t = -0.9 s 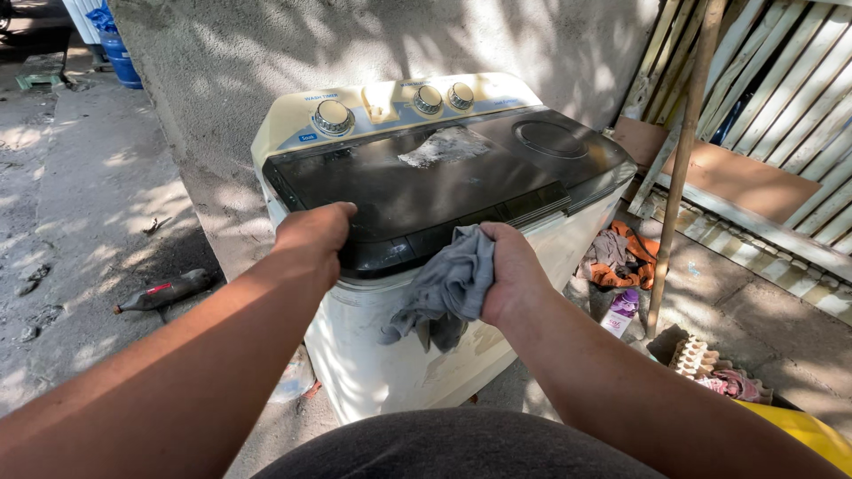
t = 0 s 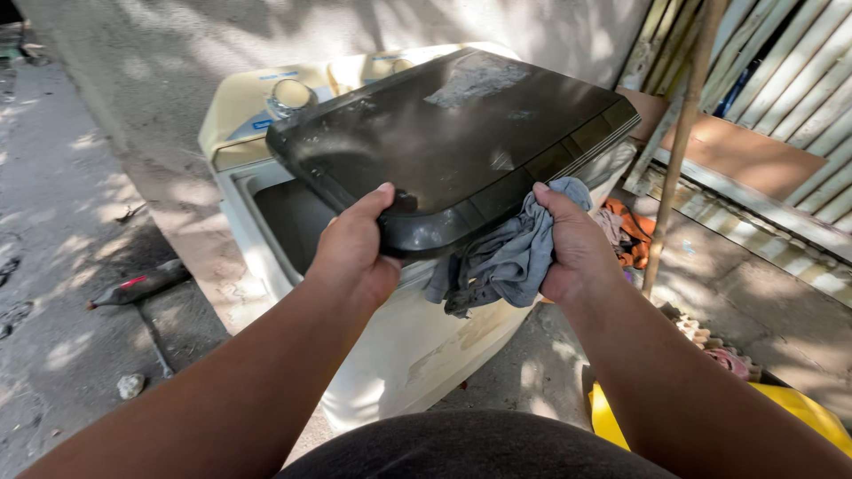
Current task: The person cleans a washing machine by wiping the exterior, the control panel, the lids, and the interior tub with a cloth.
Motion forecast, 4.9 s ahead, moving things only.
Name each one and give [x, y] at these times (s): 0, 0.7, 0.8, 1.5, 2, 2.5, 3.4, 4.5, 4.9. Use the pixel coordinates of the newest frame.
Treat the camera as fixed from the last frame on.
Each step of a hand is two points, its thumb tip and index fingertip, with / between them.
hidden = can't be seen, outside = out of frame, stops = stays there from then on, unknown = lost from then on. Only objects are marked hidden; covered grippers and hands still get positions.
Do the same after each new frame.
dark translucent washer lid: [450, 140] [587, 106] [629, 108] [771, 295] [709, 209] [565, 174] [569, 158] [578, 159] [569, 156]
gray cloth: [509, 255] [634, 249] [643, 250] [788, 422] [711, 355] [826, 293] [487, 144] [475, 115] [642, 140]
left hand: [384, 188]/[387, 192] [557, 123]/[534, 120] [599, 137]/[568, 116] [679, 266]/[699, 282] [632, 199]/[626, 217] [489, 165]/[483, 176] [455, 169]/[469, 183] [479, 152]/[471, 155] [486, 127]/[484, 141]
right hand: [536, 186]/[518, 188] [667, 204]/[651, 211] [700, 201]/[676, 206] outside [795, 311]/[732, 287] [782, 204]/[771, 232] [516, 178]/[494, 158] [491, 174]/[475, 151] [631, 179]/[639, 165]

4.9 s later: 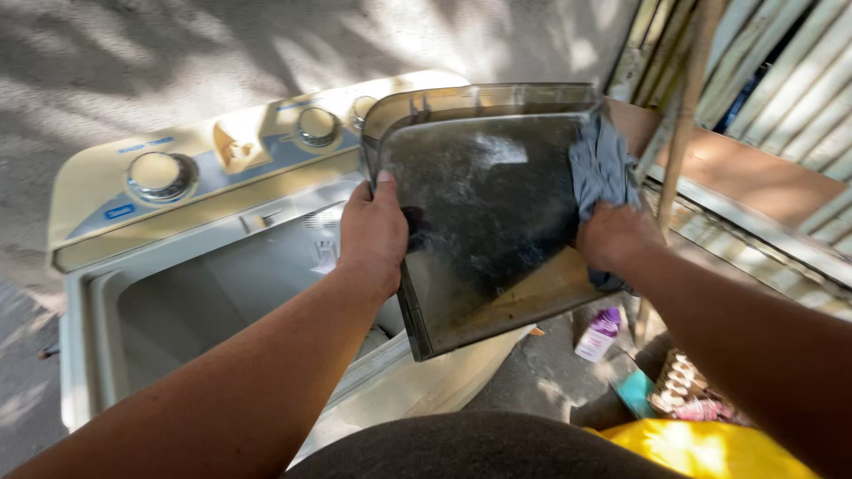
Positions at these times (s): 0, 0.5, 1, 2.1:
dark translucent washer lid: [495, 213] [538, 217] [524, 202] [510, 241]
gray cloth: [603, 180] [534, 285] [705, 359] [538, 192]
left hand: [384, 175]/[393, 186] [441, 174]/[450, 186] [428, 159]/[441, 168] [378, 218]/[392, 234]
right hand: [586, 228]/[599, 208] [486, 315]/[497, 315] [671, 315]/[662, 324] [518, 210]/[531, 202]

